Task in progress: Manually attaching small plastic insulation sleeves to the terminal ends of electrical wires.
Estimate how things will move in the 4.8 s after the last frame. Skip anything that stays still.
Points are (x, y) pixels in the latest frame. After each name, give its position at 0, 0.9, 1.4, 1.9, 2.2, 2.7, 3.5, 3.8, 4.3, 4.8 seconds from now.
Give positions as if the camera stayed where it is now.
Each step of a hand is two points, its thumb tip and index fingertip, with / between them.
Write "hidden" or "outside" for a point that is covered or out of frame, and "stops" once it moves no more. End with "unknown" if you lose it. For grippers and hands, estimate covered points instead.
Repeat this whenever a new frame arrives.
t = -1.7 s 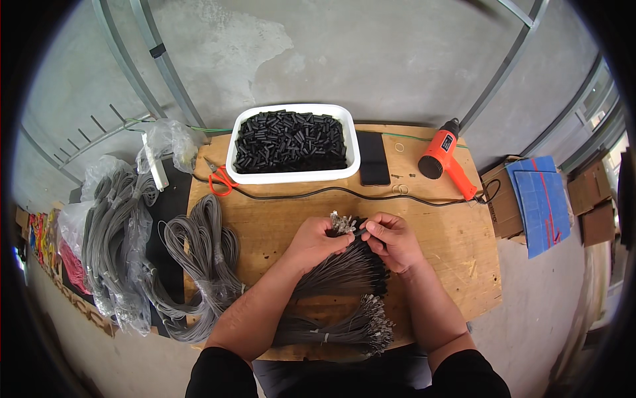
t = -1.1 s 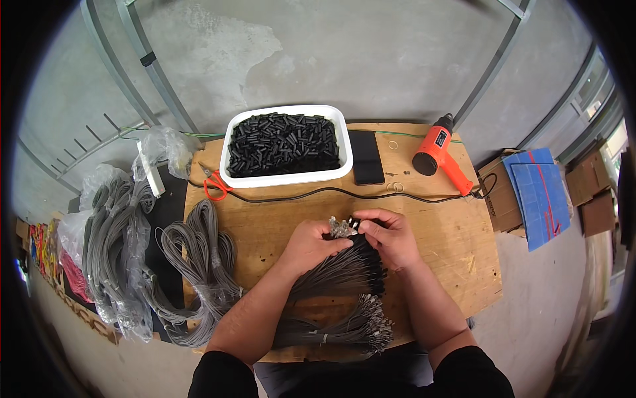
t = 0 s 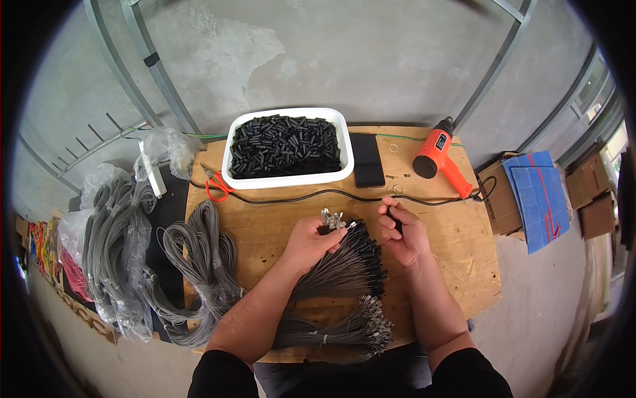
grey wire bundle with metal terminals: (338, 265) (337, 263) (334, 263) (332, 263) (324, 261) (317, 252) (326, 248) (317, 247) (321, 254) (329, 260)
handful of black insulation sleeves: (396, 222) (387, 230) (434, 229) hidden hidden hidden hidden (485, 316) (514, 308) (419, 246)
small black insulation sleeve: hidden (373, 210) (431, 202) (446, 238) (437, 259) hidden hidden hidden hidden hidden
left hand: (344, 232)/(343, 234) (340, 230)/(338, 232) (338, 229)/(336, 231) (331, 227)/(328, 226) (323, 223)/(320, 222) (308, 211)/(304, 210) (316, 214)/(316, 215) (310, 211)/(307, 212) (321, 217)/(318, 215) (325, 220)/(322, 220)
right hand: (395, 205)/(387, 200) (382, 211)/(378, 208) (436, 202)/(433, 207) (451, 239)/(447, 239) (445, 259)/(441, 259) (485, 306)/(483, 310) (563, 264)/(560, 263) (492, 305)/(493, 307) (522, 292)/(520, 292) (415, 229)/(409, 221)

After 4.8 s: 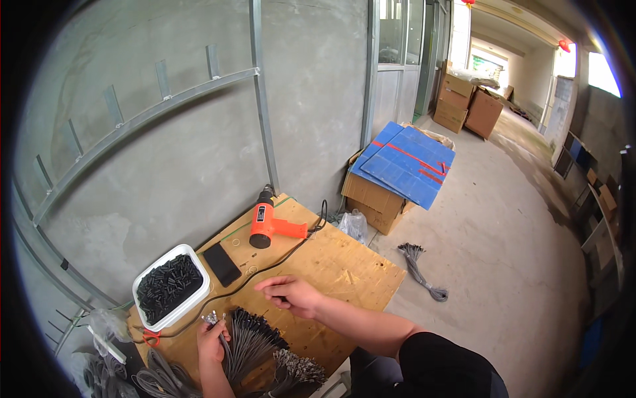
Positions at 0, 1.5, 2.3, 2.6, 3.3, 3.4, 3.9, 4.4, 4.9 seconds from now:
handful of black insulation sleeves: (280, 298) (251, 302) (252, 303) hidden hidden hidden (248, 306) (247, 307) (255, 298)
left hand: (222, 321)/(221, 321) (237, 323)/(237, 326) (236, 323)/(238, 326) (237, 323)/(238, 327) (240, 325)/(240, 328) (240, 325)/(240, 327) (242, 332)/(243, 325) (237, 325)/(238, 328) (232, 322)/(232, 324)
right hand: (266, 291)/(260, 288) (242, 311)/(237, 308) (244, 312)/(238, 312) (242, 305)/(236, 305) (240, 309)/(239, 312) (240, 307)/(240, 310) (238, 314)/(232, 309) (238, 314)/(237, 314) (247, 287)/(241, 289)

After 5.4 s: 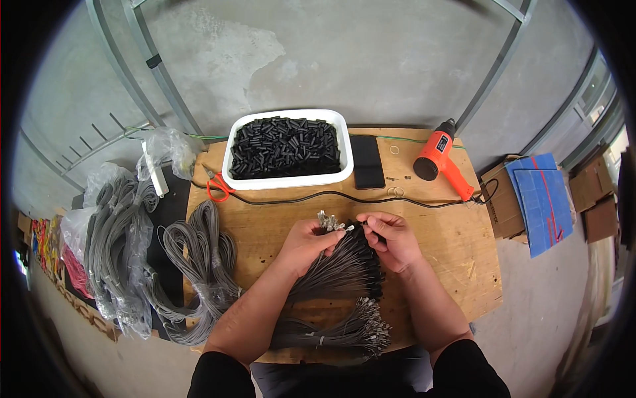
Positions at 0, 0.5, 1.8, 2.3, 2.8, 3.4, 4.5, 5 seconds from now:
small black insulation sleeve: (362, 222) (357, 227) (362, 227) (355, 232) (353, 235) hidden hidden hidden
right hand: (372, 218)/(361, 216) (361, 230)/(362, 223) (372, 218)/(363, 220) (368, 222)/(360, 226) (364, 226)/(358, 228) (359, 234)/(356, 225) (353, 237)/(356, 236) (384, 215)/(381, 209)

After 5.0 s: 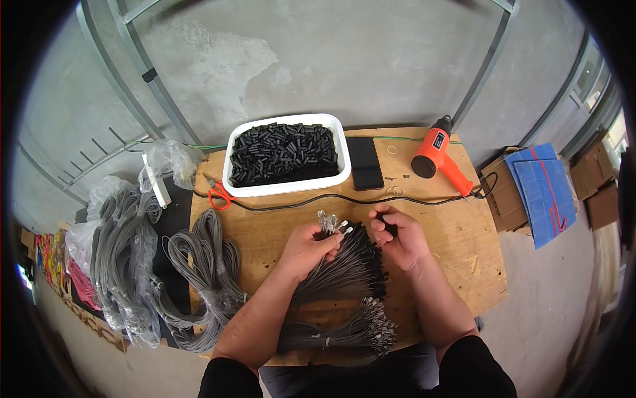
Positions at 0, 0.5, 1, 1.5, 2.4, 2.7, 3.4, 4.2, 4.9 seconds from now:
handful of black insulation sleeves: (390, 227) (393, 223) (399, 218) (389, 225) (382, 237) (380, 227) (381, 230) (382, 231) (378, 244)
small black insulation sleeve: hidden hidden hidden hidden (364, 225) (358, 228) (358, 232) (356, 233) (355, 239)
right hand: (384, 215)/(380, 209) (396, 203)/(389, 206) (398, 203)/(390, 197) (383, 212)/(380, 205) (372, 221)/(366, 219) (365, 230)/(363, 222) (365, 231)/(361, 227) (364, 233)/(360, 230) (367, 227)/(361, 230)

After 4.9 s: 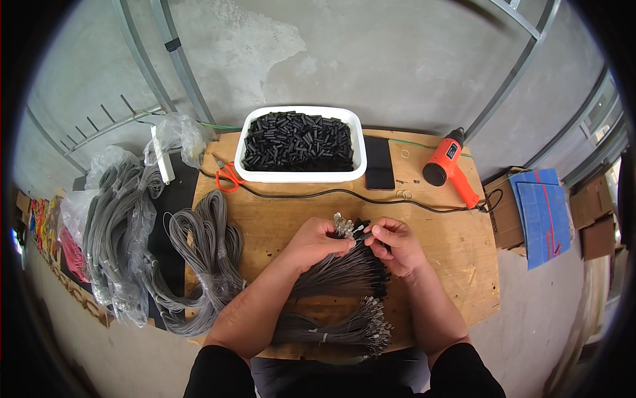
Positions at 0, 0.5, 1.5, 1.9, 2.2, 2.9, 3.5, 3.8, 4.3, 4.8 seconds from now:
handful of black insulation sleeves: (385, 245) (385, 240) (385, 232) (385, 233) (384, 233) (382, 236) (393, 235) (391, 239) (386, 230) (388, 230)
left hand: (351, 243)/(348, 246) (351, 243)/(350, 243) (349, 242)/(351, 239) (349, 248)/(350, 245) (352, 244)/(350, 246) (352, 245)/(350, 248) (346, 229)/(344, 232) (347, 231)/(346, 233) stops
right hand: (376, 226)/(369, 229) (375, 226)/(371, 229) (368, 232)/(365, 226) (366, 233)/(365, 233) (365, 235)/(363, 231) (362, 243)/(365, 241) (390, 214)/(386, 213) (383, 219)/(375, 219) (369, 230)/(369, 224) (369, 229)/(368, 221)

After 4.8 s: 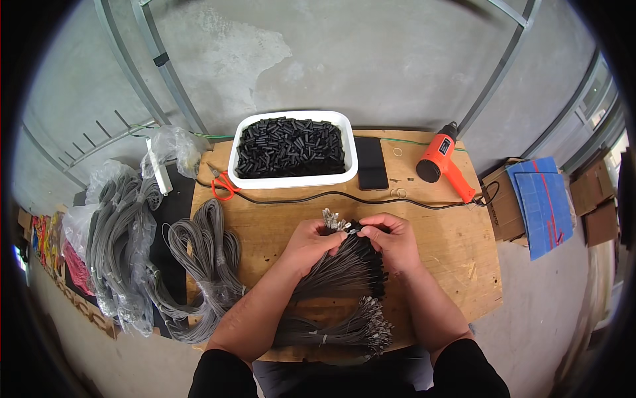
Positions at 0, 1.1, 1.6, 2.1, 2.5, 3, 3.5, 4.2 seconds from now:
handful of black insulation sleeves: (383, 230) (383, 231) (381, 244) (379, 246) (377, 248) (383, 229) (379, 234) (380, 235)
left hand: (344, 235)/(343, 237) (345, 238)/(344, 241) (348, 242)/(346, 244) stops
right hand: (364, 230)/(362, 222) (364, 233)/(362, 226) (371, 226)/(365, 228) (367, 228)/(362, 233) (366, 230)/(362, 234) (366, 230)/(364, 224) (359, 236)/(359, 231) (359, 240)/(357, 234)

